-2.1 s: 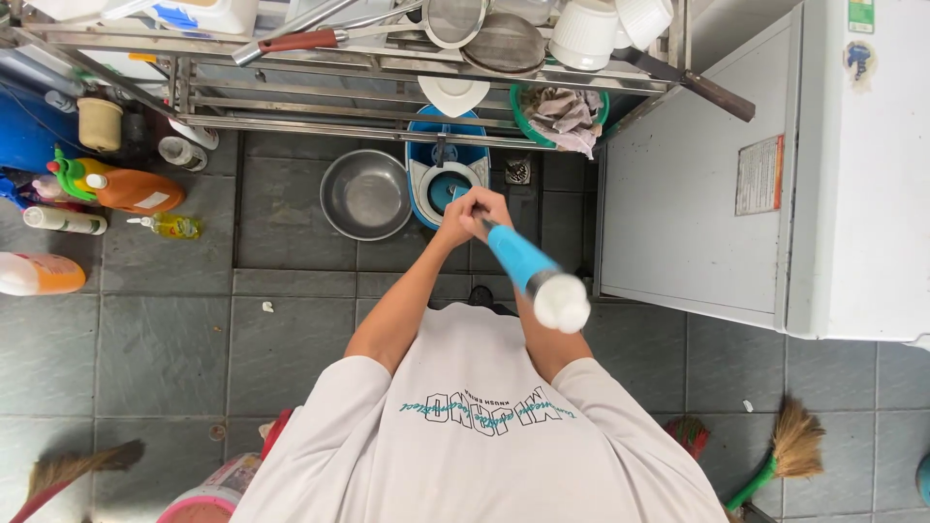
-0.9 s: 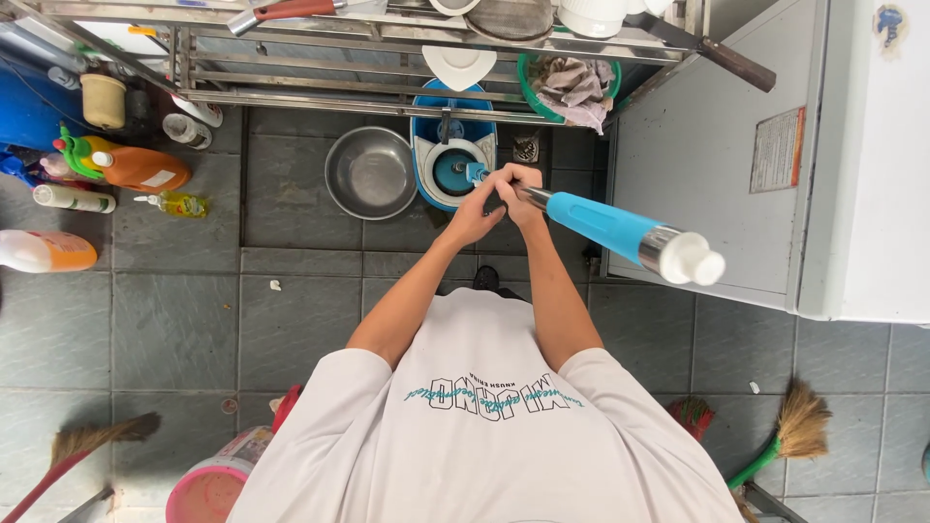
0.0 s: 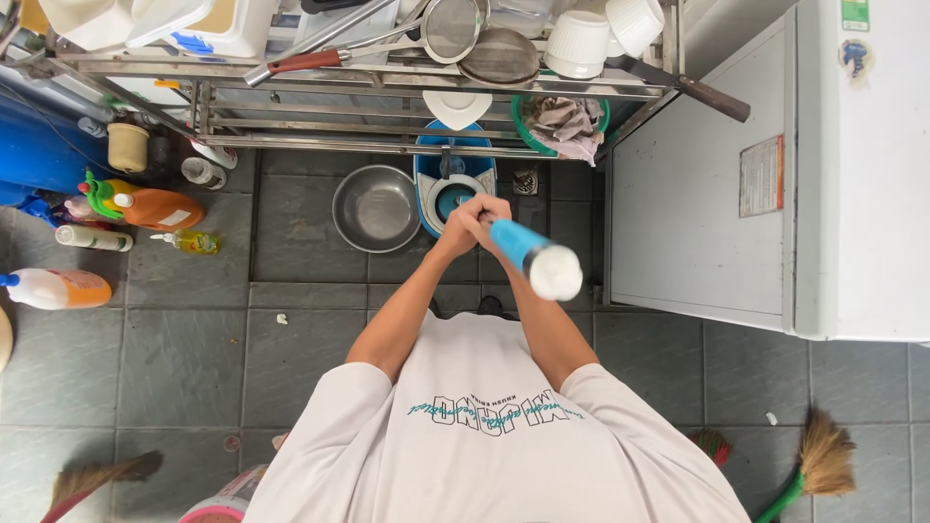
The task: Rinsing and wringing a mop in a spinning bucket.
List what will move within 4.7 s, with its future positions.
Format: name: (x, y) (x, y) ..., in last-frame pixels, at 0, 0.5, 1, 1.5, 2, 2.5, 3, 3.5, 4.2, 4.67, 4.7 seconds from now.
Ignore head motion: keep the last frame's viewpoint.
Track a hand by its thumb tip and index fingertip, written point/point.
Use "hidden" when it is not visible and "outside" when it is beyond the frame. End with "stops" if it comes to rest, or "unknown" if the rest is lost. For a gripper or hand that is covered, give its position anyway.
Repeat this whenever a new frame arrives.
spin mop with blue grip: (504, 234) (491, 225) (495, 215) (496, 205) (504, 198) (497, 200) (498, 218) (484, 259) (526, 252) (546, 246) (549, 242)
left hand: (497, 220)/(498, 211) (501, 215)/(497, 202) (499, 207)/(497, 199) (504, 206)/(500, 197) (504, 201)/(502, 185) (504, 200)/(500, 181) (499, 217)/(497, 208) (492, 245)/(490, 237) (518, 241)/(514, 239) (527, 233)/(523, 223) (530, 231)/(526, 219)
right hand: (462, 215)/(469, 217) (456, 214)/(469, 215) (458, 212)/(467, 214) (455, 211)/(469, 214) (459, 205)/(474, 211) (452, 209)/(466, 215) (458, 225)/(476, 224) (454, 257)/(472, 251) (474, 245)/(487, 247) (491, 233)/(504, 239) (493, 229)/(506, 236)

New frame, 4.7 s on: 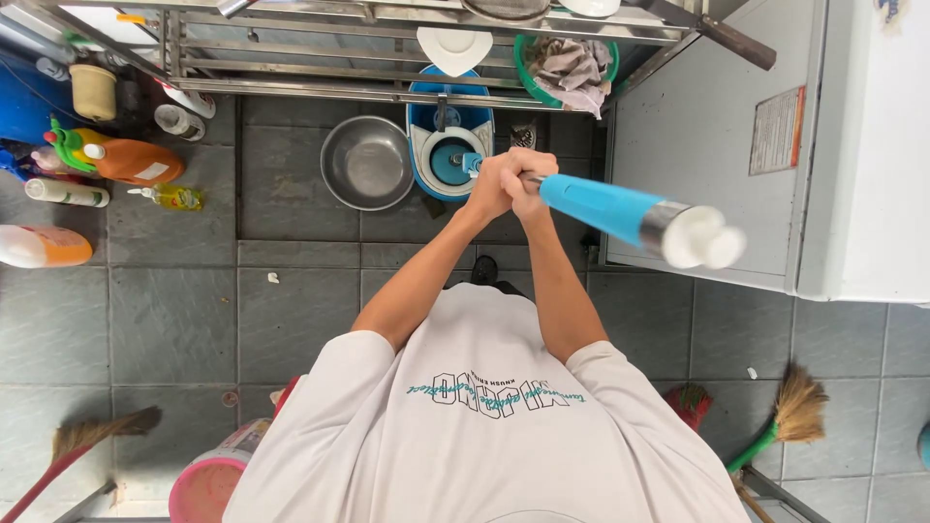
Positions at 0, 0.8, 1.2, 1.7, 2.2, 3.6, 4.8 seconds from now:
spin mop with blue grip: (557, 192) (522, 217) (518, 215) (501, 216) (533, 232) (500, 197) (425, 203)
left hand: (535, 181)/(531, 167) (513, 192)/(509, 182) (514, 201)/(503, 198) (505, 208)/(500, 205) (520, 209)/(509, 205) (492, 175)/(492, 164) (453, 180)/(448, 184)
right hand: (499, 177)/(512, 185) (477, 193)/(488, 196) (466, 203)/(478, 204) (467, 197)/(480, 198) (483, 209)/(496, 214) (463, 190)/(474, 189) (424, 216)/(426, 176)

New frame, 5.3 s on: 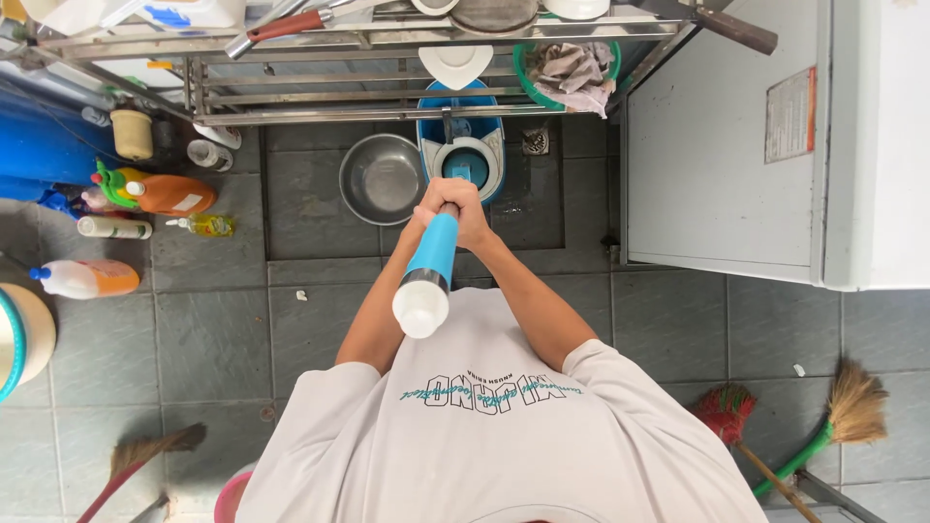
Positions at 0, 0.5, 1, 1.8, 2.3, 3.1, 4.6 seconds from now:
spin mop with blue grip: (443, 230) (466, 243) (478, 258) (514, 226) (532, 219) (520, 215) (484, 211)
left hand: (456, 209)/(453, 212) (472, 207)/(467, 212) (484, 224)/(478, 223) (515, 218)/(516, 213) (519, 212)/(509, 208) (515, 206)/(504, 203) (491, 197)/(479, 192)
right hand: (416, 215)/(432, 221) (443, 231)/(462, 230) (453, 239)/(468, 237) (482, 214)/(496, 210) (503, 193)/(494, 199) (474, 191)/(471, 199) (463, 199)/(479, 202)

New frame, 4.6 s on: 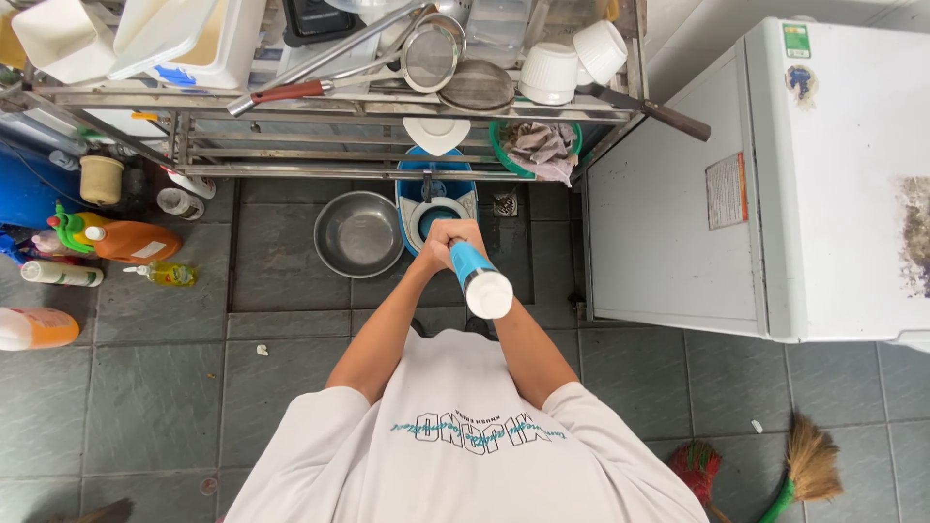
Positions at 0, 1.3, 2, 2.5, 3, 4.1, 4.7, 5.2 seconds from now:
spin mop with blue grip: (465, 257) (478, 285) (536, 280) (505, 296) (488, 281) (493, 264) (484, 271) (491, 250)
left hand: (471, 244)/(460, 240) (478, 269)/(473, 260) (515, 258)/(507, 258) (499, 274)/(490, 270) (489, 264)/(479, 256) (491, 255)/(486, 247) (487, 265)/(487, 259) (487, 243)/(484, 237)
right hand: (447, 245)/(462, 248) (451, 268)/(464, 269) (486, 260)/(496, 266) (462, 277)/(479, 280) (474, 268)/(487, 271) (460, 258)/(473, 259) (452, 258)/(460, 258) (453, 245)/(463, 249)

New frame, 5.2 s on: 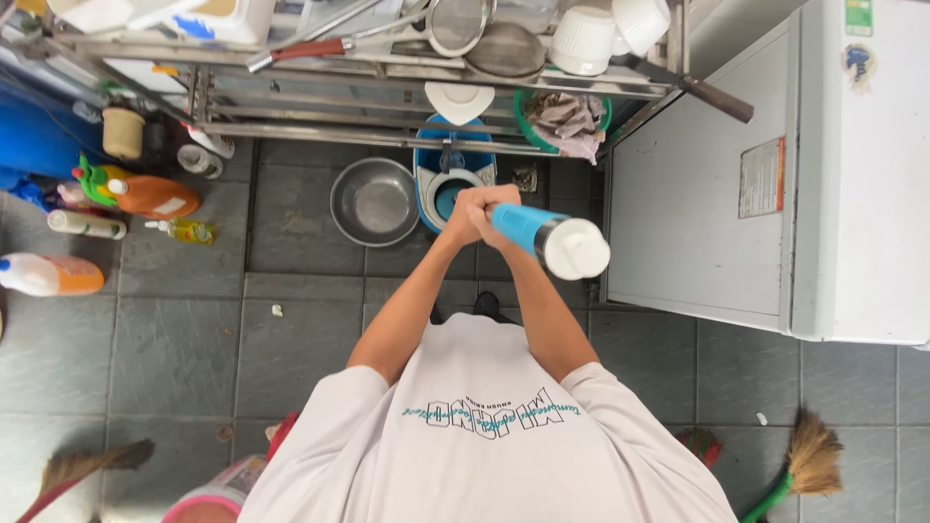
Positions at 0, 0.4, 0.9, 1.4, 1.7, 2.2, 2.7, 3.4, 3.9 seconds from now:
spin mop with blue grip: (509, 219) (516, 223) (562, 209) (531, 234) (523, 248) (513, 239) (511, 236) (532, 198) (567, 213)
left hand: (505, 213)/(502, 207) (511, 222)/(509, 214) (527, 212)/(523, 202) (517, 222)/(507, 215) (514, 232)/(505, 226) (503, 229)/(501, 225) (511, 221)/(508, 220) (526, 198)/(523, 186) (537, 206)/(540, 193)
right hand: (470, 212)/(480, 216) (473, 208)/(483, 217) (499, 197)/(508, 208) (482, 218)/(494, 225) (477, 228)/(486, 235) (469, 218)/(484, 226) (476, 206)/(485, 212) (487, 185)/(495, 193) (517, 182)/(519, 192)

